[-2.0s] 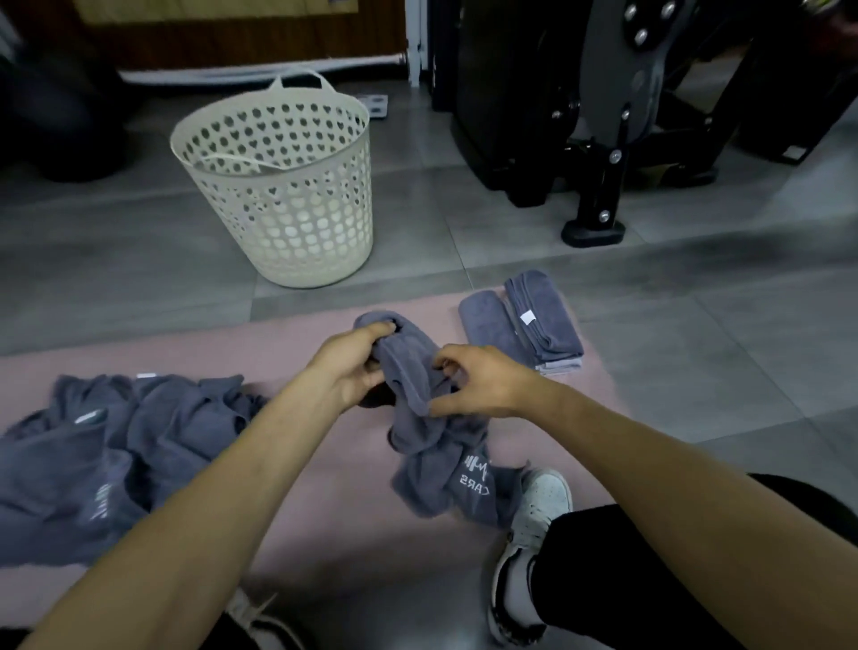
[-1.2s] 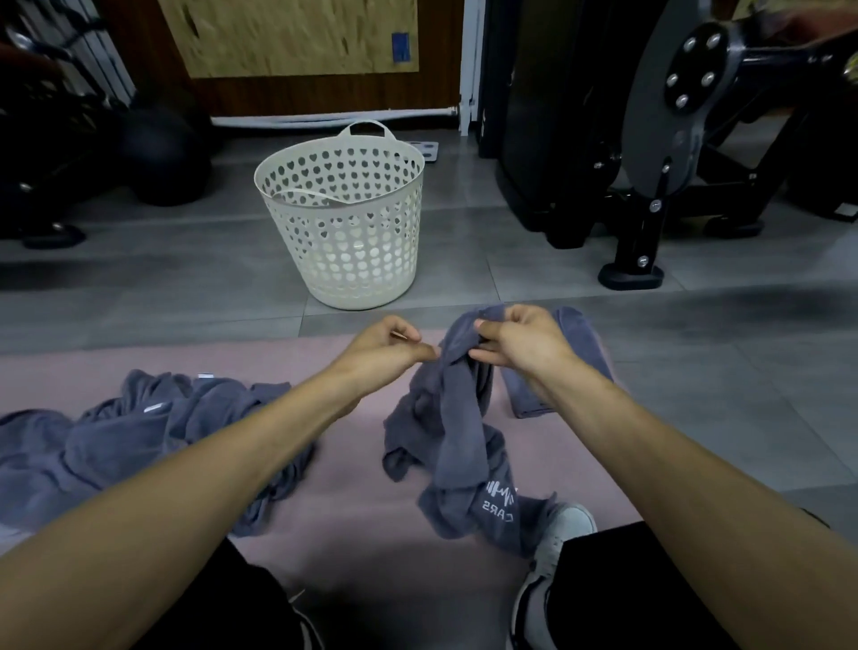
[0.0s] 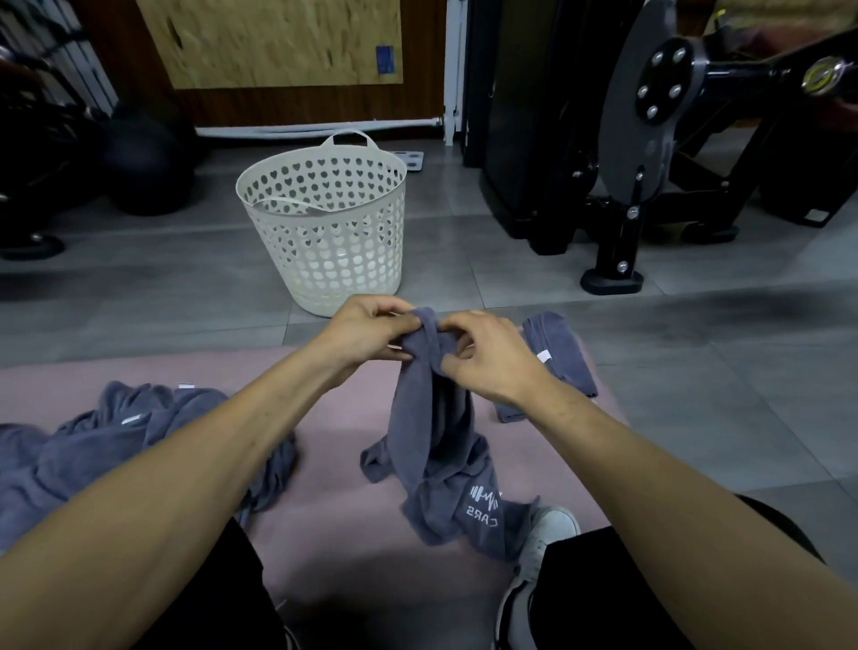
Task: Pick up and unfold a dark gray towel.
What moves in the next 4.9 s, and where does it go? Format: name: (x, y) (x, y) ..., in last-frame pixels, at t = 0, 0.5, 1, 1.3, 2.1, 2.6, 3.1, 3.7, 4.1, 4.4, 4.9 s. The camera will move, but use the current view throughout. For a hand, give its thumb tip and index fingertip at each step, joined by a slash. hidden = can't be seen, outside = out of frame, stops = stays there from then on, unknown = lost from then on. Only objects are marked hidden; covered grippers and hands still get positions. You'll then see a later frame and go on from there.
dark gray towel with white logo: (442, 436) (436, 429) (447, 422) (436, 410) (420, 422) (453, 214) outside (375, 81) (356, 31) (353, 205) (368, 482)
left hand: (416, 321)/(422, 323) (420, 364)/(408, 348) (384, 370)/(393, 372) (360, 288)/(362, 296) (318, 281)/(323, 288) unknown
right hand: (444, 355)/(435, 334) (450, 308)/(464, 321) (468, 301)/(480, 323) (486, 337)/(484, 340) (484, 291)/(473, 293) unknown

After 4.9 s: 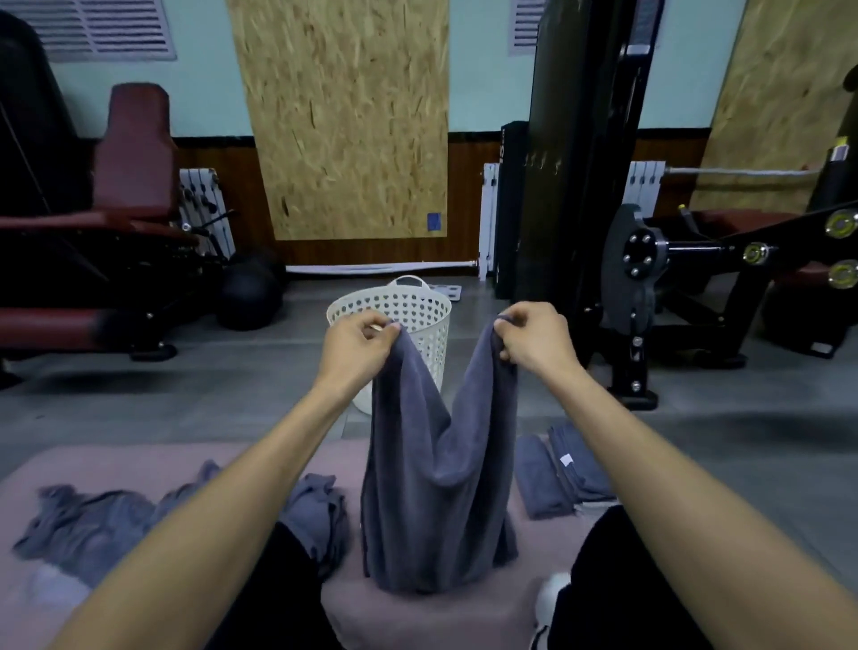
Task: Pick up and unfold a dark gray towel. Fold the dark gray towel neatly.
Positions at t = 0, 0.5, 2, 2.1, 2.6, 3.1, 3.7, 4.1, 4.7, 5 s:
dark gray towel with white logo: (440, 489) (438, 527) (430, 542) (431, 540) (428, 542) (431, 543) (457, 546) (460, 549) (448, 537) (440, 501)
left hand: (398, 324)/(399, 331) (401, 470)/(396, 471) (367, 473)/(367, 467) (375, 486)/(378, 482) (368, 479)/(366, 477) (372, 480)/(370, 477) (456, 483)/(454, 481) (456, 488)/(452, 484) (426, 470)/(422, 470) (409, 436)/(407, 439)
right hand: (503, 319)/(493, 323) (484, 464)/(486, 461) (417, 481)/(416, 487) (415, 484)/(414, 490) (417, 477)/(414, 481) (424, 478)/(421, 483) (485, 473)/(483, 476) (487, 471)/(490, 472) (479, 454)/(481, 455) (465, 420)/(465, 419)

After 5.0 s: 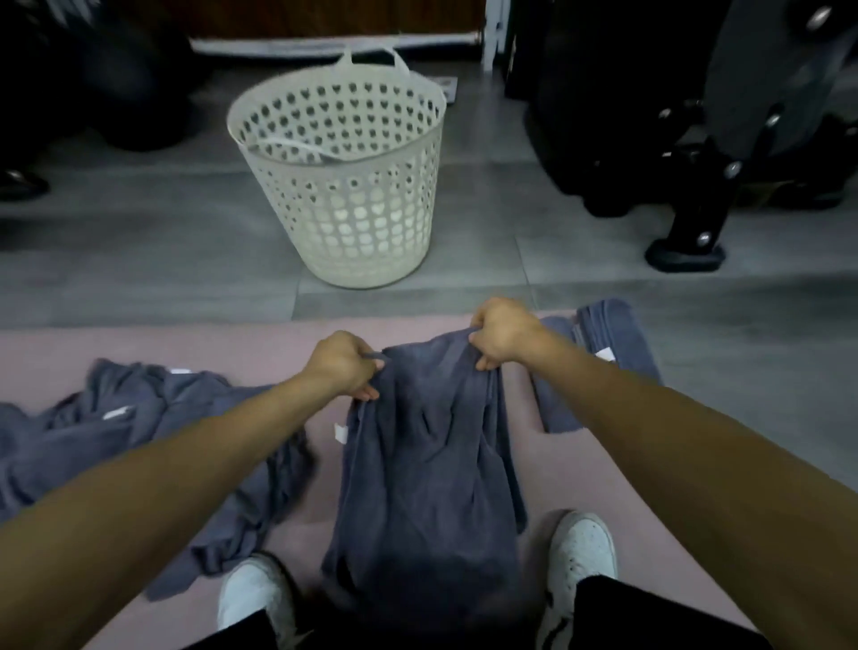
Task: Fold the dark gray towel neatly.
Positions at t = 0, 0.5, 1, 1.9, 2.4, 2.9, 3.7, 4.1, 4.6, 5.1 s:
dark gray towel with white logo: (429, 476) (429, 454) outside (436, 517) (434, 632) (429, 615) (447, 540) (446, 531) (450, 522) (453, 525)
left hand: (378, 363)/(375, 370) (314, 376)/(323, 406) (312, 383)/(321, 401) (283, 527)/(289, 536) (278, 644)/outside (343, 638)/outside (459, 487)/(464, 420) stops
right hand: (473, 339)/(474, 342) (540, 352)/(527, 364) (580, 383)/(570, 407) (586, 523)/(576, 518) (590, 630)/(594, 629) (570, 633)/(570, 625) (516, 449)/(517, 443) (517, 433)/(526, 442) (523, 412)/(516, 398) (537, 400)/(529, 401)

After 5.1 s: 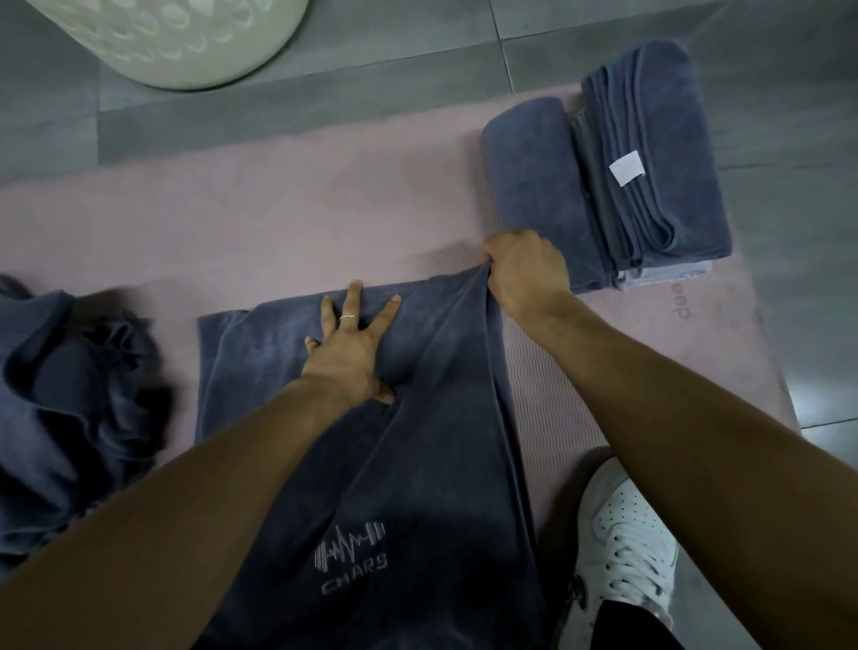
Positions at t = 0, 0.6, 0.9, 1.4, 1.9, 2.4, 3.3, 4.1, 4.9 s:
dark gray towel with white logo: (382, 462) (370, 457) (351, 451) (349, 446) (339, 531) (348, 522) (344, 509) (344, 591) (334, 553)
left hand: (393, 398)/(395, 295) (362, 364)/(366, 309) (242, 336)/(266, 315) (166, 322)/(175, 316) (286, 446)/(302, 445) outside (497, 646)/(494, 626) outside outside
right hand: (509, 257)/(497, 259) (454, 264)/(445, 243) (339, 300)/(334, 294) (308, 318)/(305, 308) (431, 439)/(429, 430) (536, 649)/(551, 614) outside outside (417, 644)/outside

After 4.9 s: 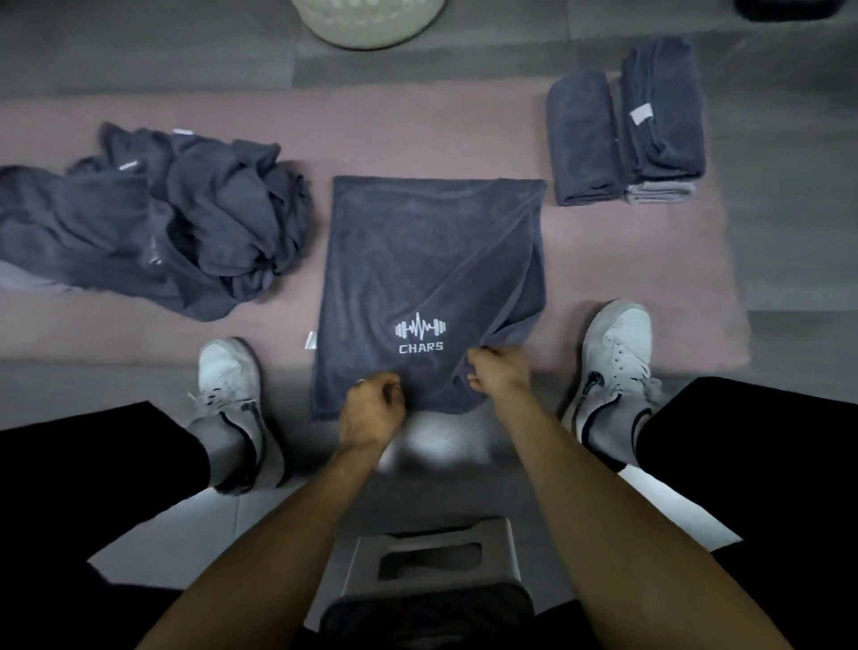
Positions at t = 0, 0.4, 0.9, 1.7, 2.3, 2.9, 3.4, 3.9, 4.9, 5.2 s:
dark gray towel with white logo: (429, 288) (421, 285) (420, 286) (409, 258) (397, 277) outside (399, 312) (421, 277) (445, 266) (452, 264)
left hand: (393, 389)/(398, 380) (330, 393)/(317, 400) (330, 405)/(323, 410) (296, 193)/(293, 194) outside outside (250, 290)/(254, 288) (327, 245)/(341, 245) (519, 220)/(516, 222) (528, 216)/(525, 218)
right hand: (467, 352)/(469, 359) (436, 358)/(436, 372) (438, 368)/(440, 376) (540, 212)/(519, 187) outside outside (565, 311)/(562, 310) (533, 249)/(541, 250) (556, 240)/(551, 240) (553, 248)/(547, 250)

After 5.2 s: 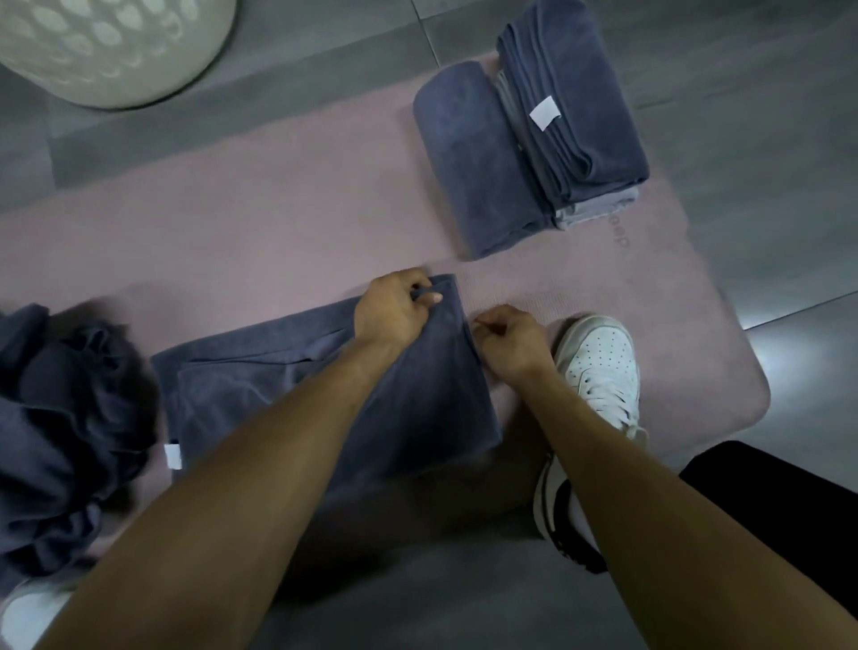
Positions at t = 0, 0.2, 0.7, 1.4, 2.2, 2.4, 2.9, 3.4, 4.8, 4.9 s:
dark gray towel with white logo: (351, 395) (350, 395) (335, 435) (294, 484) hidden hidden outside outside (339, 413) (344, 405)
left hand: (432, 290)/(429, 293) (429, 285)/(427, 268) (354, 342)/(352, 334) (252, 436)/(249, 418) unknown
right hand: (479, 324)/(473, 327) (477, 328)/(471, 329) (480, 360)/(475, 381) (479, 464)/(459, 474) unknown

